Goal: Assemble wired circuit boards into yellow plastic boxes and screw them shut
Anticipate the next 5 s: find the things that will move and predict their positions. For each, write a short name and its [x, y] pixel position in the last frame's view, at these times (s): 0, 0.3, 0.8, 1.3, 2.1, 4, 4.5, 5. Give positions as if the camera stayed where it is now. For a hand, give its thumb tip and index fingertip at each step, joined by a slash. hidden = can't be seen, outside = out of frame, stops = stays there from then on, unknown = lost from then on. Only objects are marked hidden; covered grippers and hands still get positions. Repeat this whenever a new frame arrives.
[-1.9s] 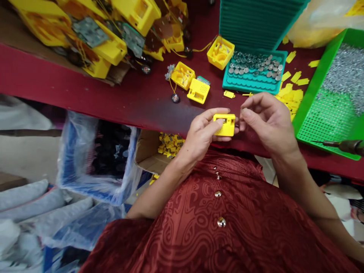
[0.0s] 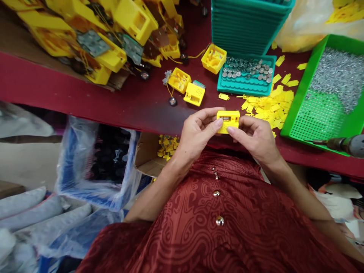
yellow plastic box: [195, 94] [195, 94] [195, 94] [195, 94] [195, 94] [195, 94] [195, 94] [181, 72]
left hand: [229, 119]/[225, 110] [227, 118]/[224, 111] [228, 121]/[226, 114] [231, 121]/[228, 112] [235, 124]/[231, 114] [252, 123]/[234, 113] [180, 80]/[180, 71] [190, 87]/[184, 61]
right hand: [218, 130]/[232, 135] [228, 121]/[229, 121] [231, 122]/[229, 120] [239, 120]/[234, 120] [231, 134]/[240, 122] unknown

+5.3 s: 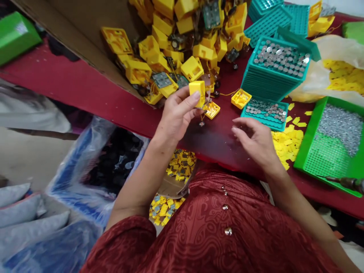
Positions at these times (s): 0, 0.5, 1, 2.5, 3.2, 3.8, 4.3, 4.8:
yellow plastic box: [197, 93] [210, 107] [211, 129] [227, 146] [240, 150] [241, 151] [243, 151] [238, 149]
circuit board with wired buzzer: [207, 99] [224, 114] [223, 139] [232, 135] [245, 135] [252, 140] [254, 139] [248, 138]
left hand: [203, 90]/[201, 89] [222, 106]/[216, 104] [222, 119]/[220, 120] [228, 128]/[231, 144] [244, 140]/[243, 141] [244, 146]/[245, 141] [248, 149]/[247, 141] [253, 153]/[241, 140]
right hand: [230, 129]/[228, 122] [221, 128]/[223, 127] [241, 139]/[242, 131] [253, 143]/[246, 145] [246, 152]/[242, 152] [246, 153]/[243, 155] [249, 154]/[245, 158] [264, 152]/[259, 144]

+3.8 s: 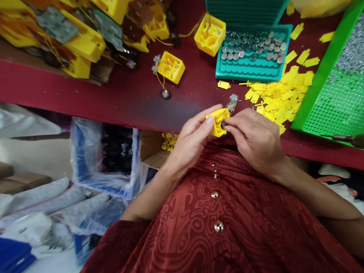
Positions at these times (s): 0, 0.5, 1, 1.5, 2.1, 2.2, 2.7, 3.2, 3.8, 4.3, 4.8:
yellow plastic box: [218, 122] [222, 122] [214, 120] [214, 126] [210, 127] [204, 124] [203, 120] [204, 121] [208, 123] [210, 126] [210, 126]
circuit board with wired buzzer: [233, 103] [237, 102] [227, 101] [231, 103] [224, 135] [221, 131] [210, 107] [200, 142] [207, 139] [211, 128] [211, 128]
left hand: [219, 115]/[224, 107] [225, 118]/[227, 107] [232, 122]/[220, 106] [237, 133]/[224, 112] [213, 132]/[221, 122] [211, 127]/[213, 115] [207, 123]/[209, 109] [207, 125]/[214, 109] [211, 122]/[214, 109] [206, 124]/[216, 108] [215, 141]/[217, 110]
right hand: [226, 124]/[223, 126] [229, 124]/[227, 130] [247, 119]/[240, 108] [236, 122]/[230, 102] [213, 117]/[224, 133] [211, 120]/[221, 132] [217, 112]/[214, 114] [209, 141]/[202, 145] [215, 139]/[210, 143] [219, 128]/[218, 131] [218, 126]/[212, 124]

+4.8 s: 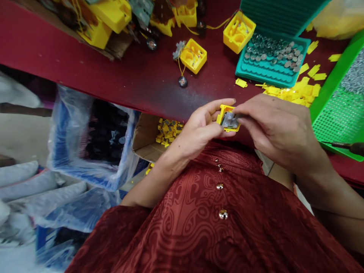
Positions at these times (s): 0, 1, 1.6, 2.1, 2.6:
yellow plastic box: [229, 118] [233, 120] [247, 114] [269, 124] [278, 119]
circuit board with wired buzzer: [230, 120] [234, 120] [247, 114] [269, 125] [278, 120]
gray electric screwdriver: [356, 148] [356, 148] [356, 148] outside outside
left hand: [234, 132]/[236, 105] [240, 118]/[240, 105] [262, 115]/[251, 99] [289, 127]/[272, 111] [300, 121]/[280, 108]
right hand: [239, 119]/[231, 117] [246, 113]/[235, 118] unknown

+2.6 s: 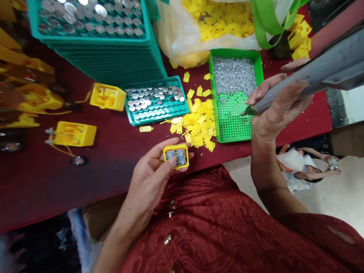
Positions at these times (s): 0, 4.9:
yellow plastic box: [176, 156] [141, 161]
gray electric screwdriver: [313, 76] [257, 126]
left hand: [188, 152]/[180, 140] [132, 155]/[146, 154]

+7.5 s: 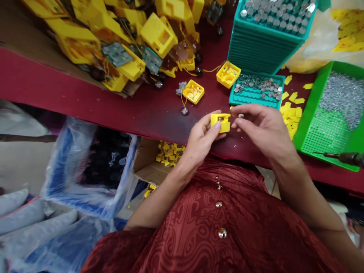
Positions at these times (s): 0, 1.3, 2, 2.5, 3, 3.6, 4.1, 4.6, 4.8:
yellow plastic box: [220, 122] [224, 122] [218, 124] [219, 122] [222, 121] [230, 128] [239, 136] [236, 134] [237, 132]
silver button battery: [241, 115] hidden hidden [215, 120] hidden hidden hidden hidden hidden
silver button battery: hidden hidden hidden [229, 112] [224, 121] [231, 128] [238, 134] [237, 130] [247, 124]
left hand: [225, 120]/[223, 113] [229, 125]/[226, 112] [222, 119]/[221, 114] [221, 121]/[219, 112] [229, 126]/[224, 114] [232, 136]/[233, 121] [246, 141]/[243, 130] [241, 132]/[242, 126] [238, 132]/[239, 122]
right hand: [232, 119]/[227, 114] [224, 121]/[231, 122] [241, 88]/[239, 92] [230, 109]/[228, 111] [226, 121]/[225, 125] [229, 129]/[242, 124] [233, 136]/[250, 130] [240, 130]/[233, 133] [248, 123]/[241, 128]

